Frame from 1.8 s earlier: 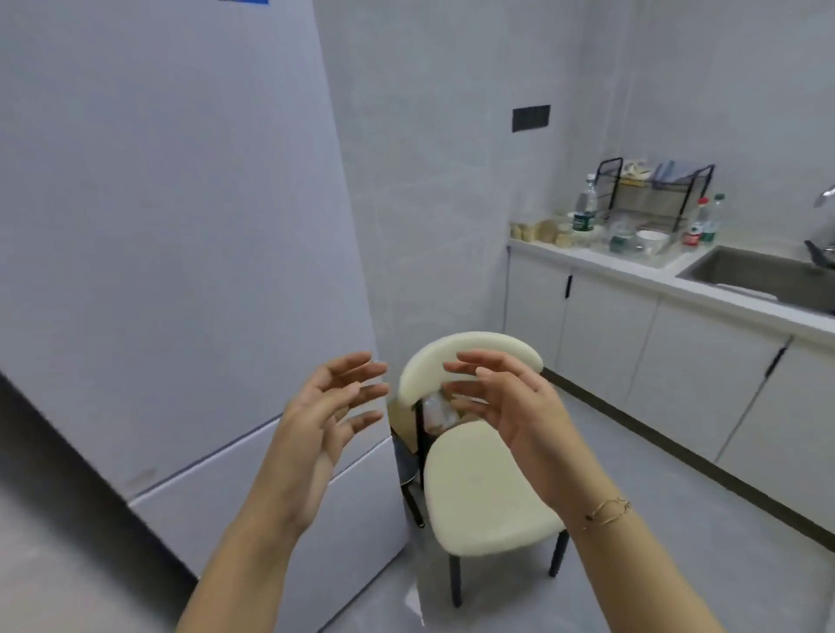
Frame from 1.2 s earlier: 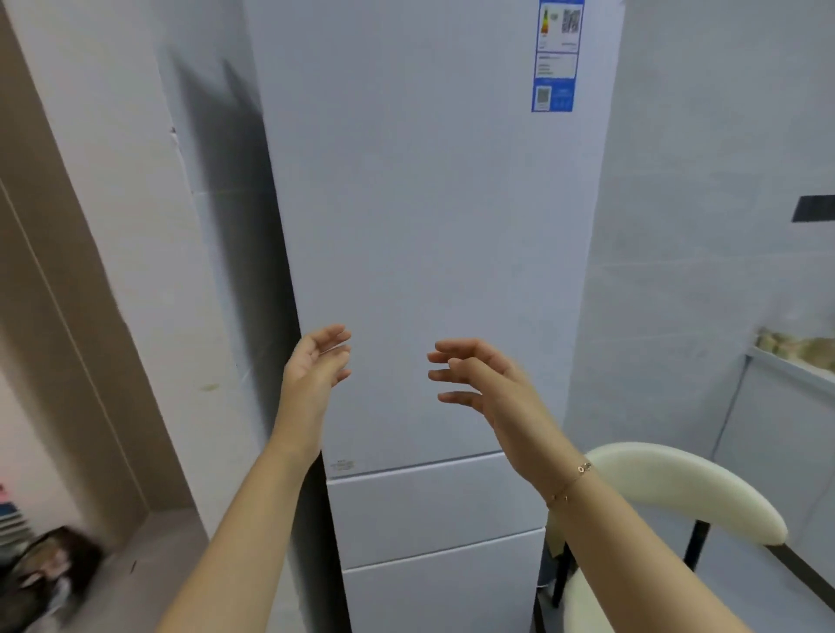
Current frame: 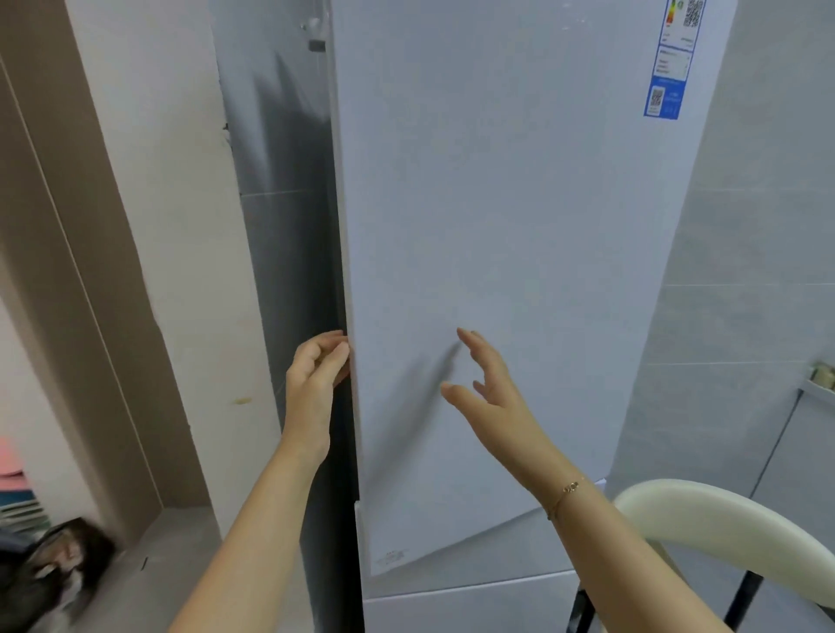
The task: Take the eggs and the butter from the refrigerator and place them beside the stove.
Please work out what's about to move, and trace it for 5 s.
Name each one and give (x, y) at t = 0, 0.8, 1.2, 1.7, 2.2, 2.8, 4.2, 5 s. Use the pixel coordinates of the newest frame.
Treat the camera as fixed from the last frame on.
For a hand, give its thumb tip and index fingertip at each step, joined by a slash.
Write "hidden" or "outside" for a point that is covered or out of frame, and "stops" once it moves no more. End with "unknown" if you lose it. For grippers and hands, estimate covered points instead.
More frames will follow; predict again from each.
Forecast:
white upper refrigerator door: (502, 248) (622, 366) outside outside outside outside outside outside
left hand: (344, 346)/(353, 338) (628, 485)/(623, 439) outside outside outside outside outside outside
right hand: (446, 383)/(454, 325) (657, 562)/(749, 479) outside outside outside outside outside outside

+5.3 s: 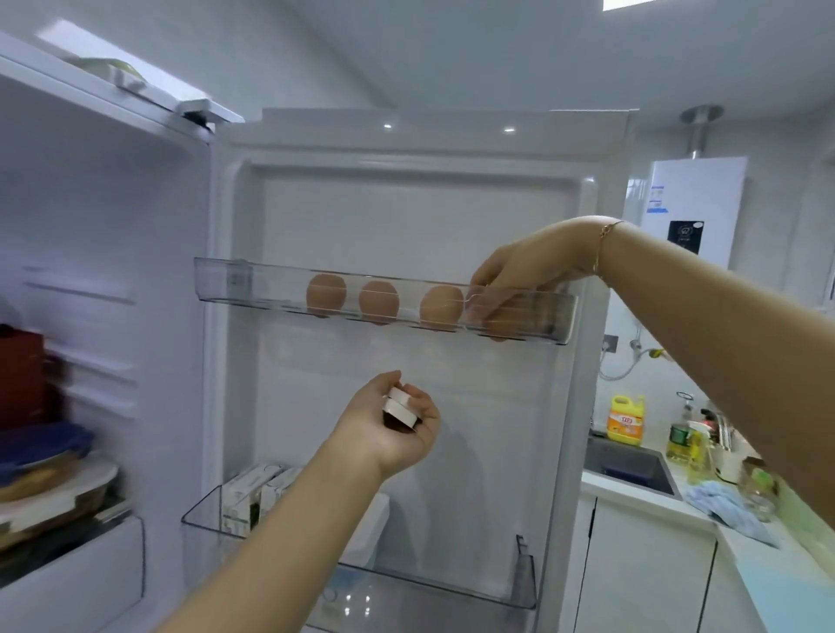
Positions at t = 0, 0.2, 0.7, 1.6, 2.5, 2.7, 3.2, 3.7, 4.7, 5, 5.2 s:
brown egg: (502, 317) (500, 317) (492, 312) (682, 339) hidden hidden hidden hidden hidden hidden hidden
brown egg: (441, 308) (441, 308) (438, 305) (644, 298) hidden hidden hidden hidden hidden hidden hidden
pair of small butter packets: (401, 409) (396, 408) (393, 411) (491, 444) outside hidden hidden hidden hidden hidden hidden
left hand: (414, 373)/(406, 386) (412, 372)/(404, 385) (412, 375)/(400, 388) (513, 400)/(503, 413) outside unknown
right hand: (468, 321)/(478, 320) (473, 337)/(474, 326) (441, 316)/(433, 306) (644, 275)/(619, 300) unknown

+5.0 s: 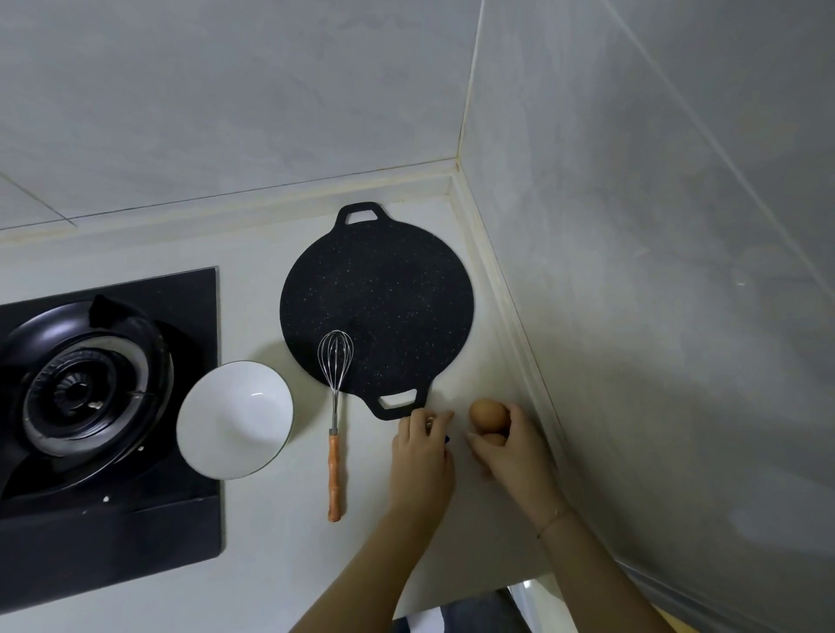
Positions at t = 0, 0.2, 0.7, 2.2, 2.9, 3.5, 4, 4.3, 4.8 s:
left hand: (439, 458)/(449, 418) (445, 458)/(456, 420) (440, 479)/(439, 433) outside unknown
right hand: (466, 432)/(488, 404) (468, 436)/(490, 406) (475, 444)/(500, 411) outside unknown

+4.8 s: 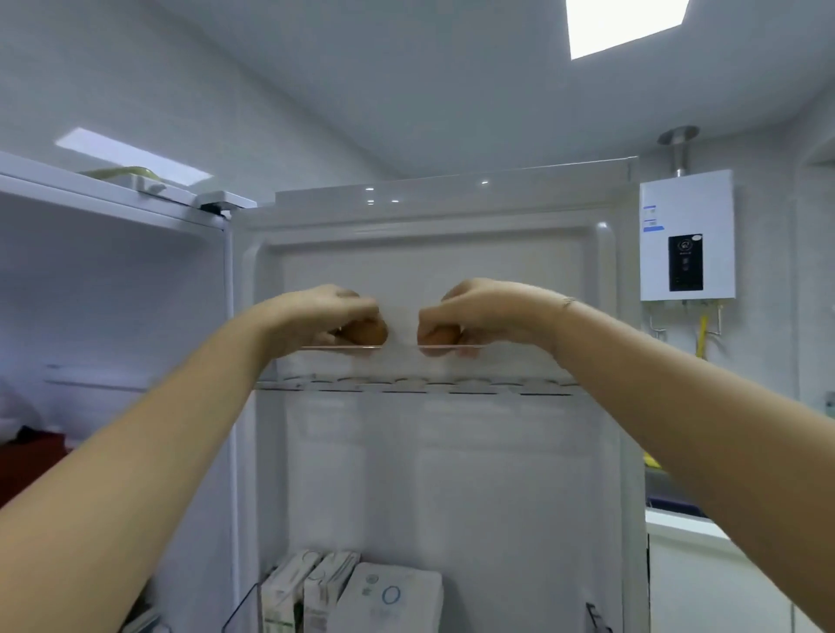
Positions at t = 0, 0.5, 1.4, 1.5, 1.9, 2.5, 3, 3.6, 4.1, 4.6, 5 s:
white upper refrigerator door: (437, 431) (437, 431) (461, 458) (461, 462) (433, 523) (24, 609) outside outside outside hidden hidden
brown egg: (438, 337) (781, 355) outside outside outside outside outside outside outside hidden hidden
brown egg: (364, 332) (650, 324) (740, 517) (756, 538) outside outside outside outside outside hidden hidden
left hand: (379, 315)/(382, 328) (686, 284)/(669, 296) (808, 513)/(684, 442) (830, 531)/(703, 458) (708, 579)/(749, 607) outside outside outside outside unknown
right hand: (421, 331)/(428, 345) (810, 337)/(736, 352) outside outside outside/(826, 558) outside outside outside outside unknown

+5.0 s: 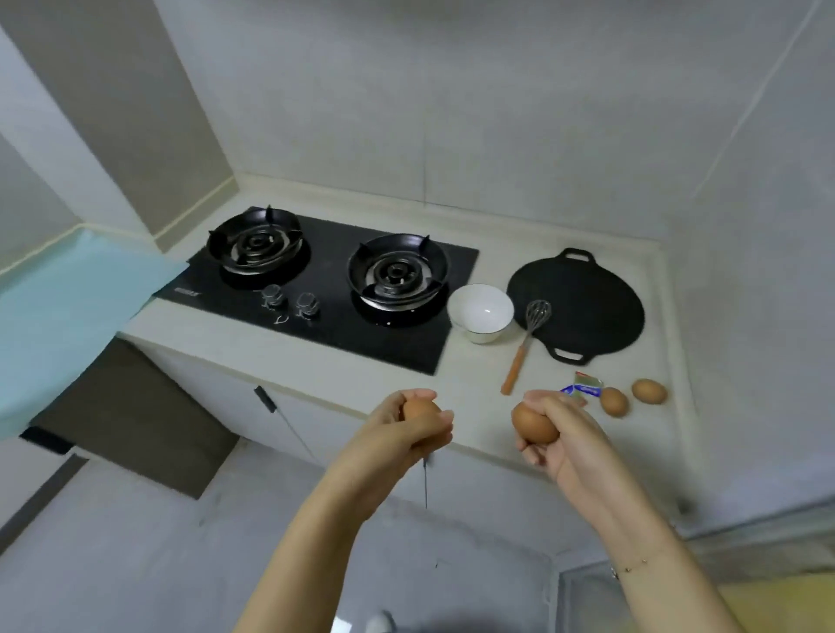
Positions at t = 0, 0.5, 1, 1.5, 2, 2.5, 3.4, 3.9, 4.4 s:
brown egg: (535, 422) (636, 412) (643, 434) (651, 414) (653, 420) (646, 436) (626, 409) (642, 395) (660, 403)
brown egg: (421, 416) (542, 381) (594, 427) (607, 414) (623, 407) (603, 432) (608, 418) (627, 407) (633, 412)
wire whisk with wooden handle: (526, 345) (526, 345) (526, 345) (526, 345) (526, 345) (525, 346) (528, 354) (518, 374) (515, 376)
left hand: (453, 414)/(441, 397) (555, 394)/(551, 363) (602, 424)/(608, 410) (616, 408)/(619, 396) (619, 398)/(628, 389) (535, 369)/(539, 350) (508, 366)/(526, 357) (489, 376)/(516, 373) (487, 380)/(512, 375)
right hand: (524, 399)/(525, 402) (612, 395)/(620, 399) (628, 425)/(640, 420) (644, 410)/(652, 401) (648, 426)/(658, 404) (627, 430)/(645, 418) (597, 409)/(603, 405) (610, 397)/(629, 384) (610, 424)/(643, 406)

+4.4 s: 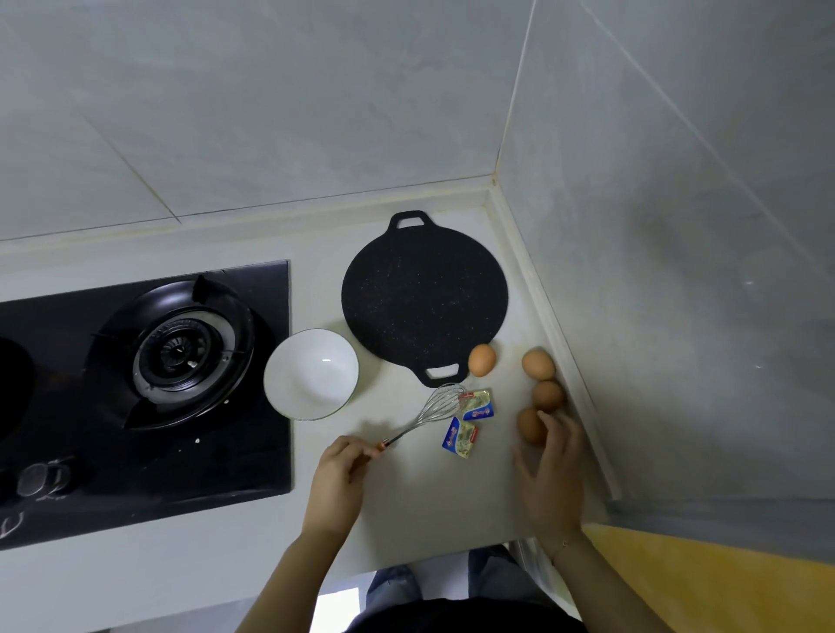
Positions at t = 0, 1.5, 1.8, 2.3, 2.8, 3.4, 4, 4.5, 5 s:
brown egg: (531, 426) (505, 397) (510, 386) (509, 382) (513, 382) stops
round black griddle pan: (425, 296) (423, 294) (419, 285) (417, 283) (402, 275) (411, 286) (411, 282) (403, 291) (403, 291)
left hand: (359, 464)/(384, 460) (426, 366)/(428, 366) (413, 345)/(416, 335) (337, 298)/(352, 305) (313, 272)/(322, 279) (319, 281)/(320, 273) (322, 306)/(313, 295) (308, 307)/(305, 294) (297, 342)/(305, 335)
right hand: (513, 449)/(539, 416) (492, 398)/(501, 383) (501, 392)/(507, 371) (486, 392)/(497, 376) (463, 348)/(466, 325) (441, 345)/(438, 323) (420, 320)/(424, 285) (406, 342)/(416, 294) (401, 393)/(391, 377)

